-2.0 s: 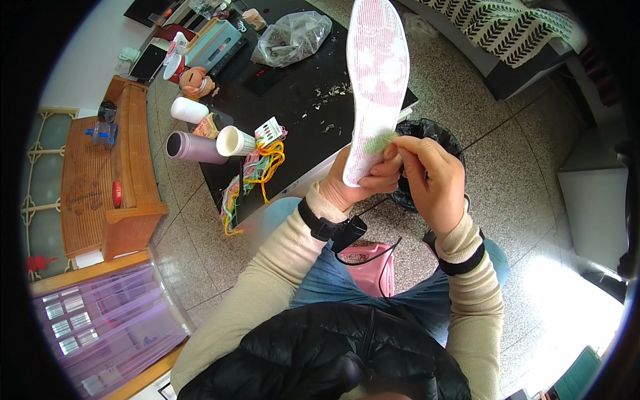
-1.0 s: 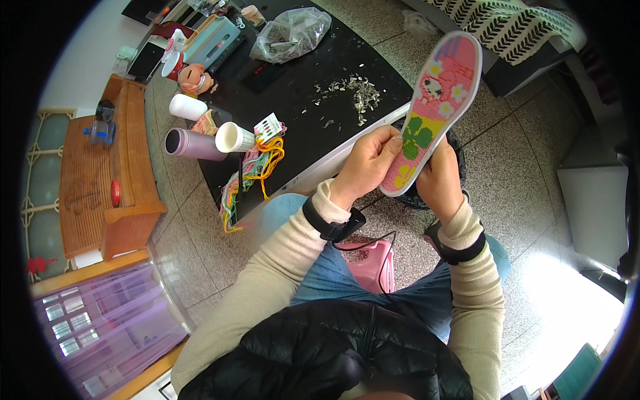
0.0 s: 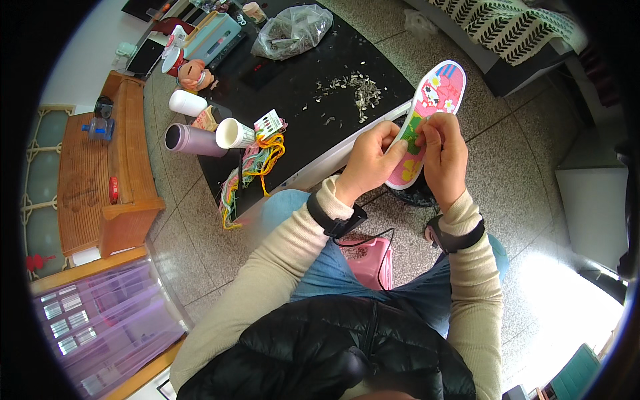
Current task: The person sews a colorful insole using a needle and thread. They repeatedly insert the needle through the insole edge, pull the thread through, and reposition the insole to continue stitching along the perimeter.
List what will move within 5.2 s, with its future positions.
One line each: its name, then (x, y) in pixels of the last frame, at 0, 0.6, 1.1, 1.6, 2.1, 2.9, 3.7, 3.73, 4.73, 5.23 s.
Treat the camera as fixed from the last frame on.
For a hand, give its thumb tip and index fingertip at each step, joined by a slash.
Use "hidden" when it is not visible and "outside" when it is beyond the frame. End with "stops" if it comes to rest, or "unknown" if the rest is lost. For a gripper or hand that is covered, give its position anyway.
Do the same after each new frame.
colorful embroidered insole: (425, 122) (418, 104) (416, 96) (426, 96) (426, 96) (455, 139) (402, 87) (391, 89) (378, 89) (382, 89)
needle with green thread: (418, 133) (428, 135) (417, 132) (403, 132) (403, 130) hidden (428, 128) (433, 127) (398, 134) (400, 134)
left hand: (404, 144)/(403, 142) (394, 131)/(392, 130) (394, 125)/(390, 126) (397, 127)/(392, 128) (397, 127)/(393, 129) (397, 135)/(401, 129) (392, 127)/(396, 136) (387, 125)/(390, 136) (381, 122)/(388, 147) (381, 123)/(389, 150)
right hand: (428, 127)/(425, 125) (439, 128)/(441, 127) (419, 129)/(415, 133) (409, 131)/(400, 137) (410, 130)/(400, 138) (420, 134)/(411, 136) (432, 124)/(430, 118) (439, 119)/(438, 118) (413, 139)/(408, 135) (412, 141)/(408, 137)

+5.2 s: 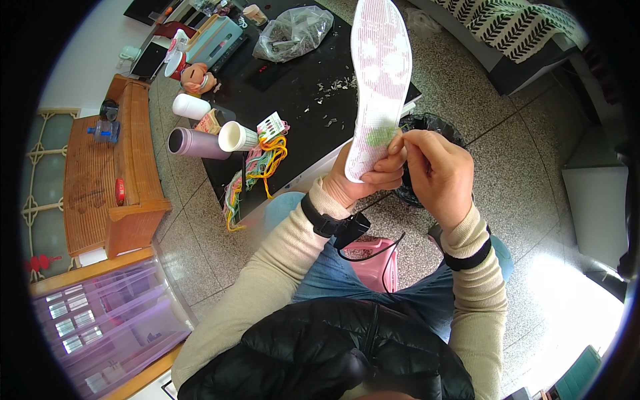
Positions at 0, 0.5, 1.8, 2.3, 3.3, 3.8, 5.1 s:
colorful embroidered insole: (381, 90) (438, 115) (428, 122) (417, 98) (430, 94) (430, 96) (459, 152)
left hand: (381, 125)/(389, 152) (404, 140)/(411, 149) (414, 138)/(409, 141) (397, 126)/(393, 126) (399, 130)/(396, 131) (401, 130)/(397, 131) (406, 143)/(404, 141)
right hand: (413, 143)/(408, 138) (415, 146)/(411, 135) (431, 131)/(432, 134) (446, 122)/(445, 122) (414, 130)/(408, 136) (414, 131)/(407, 137) (439, 145)/(426, 134)

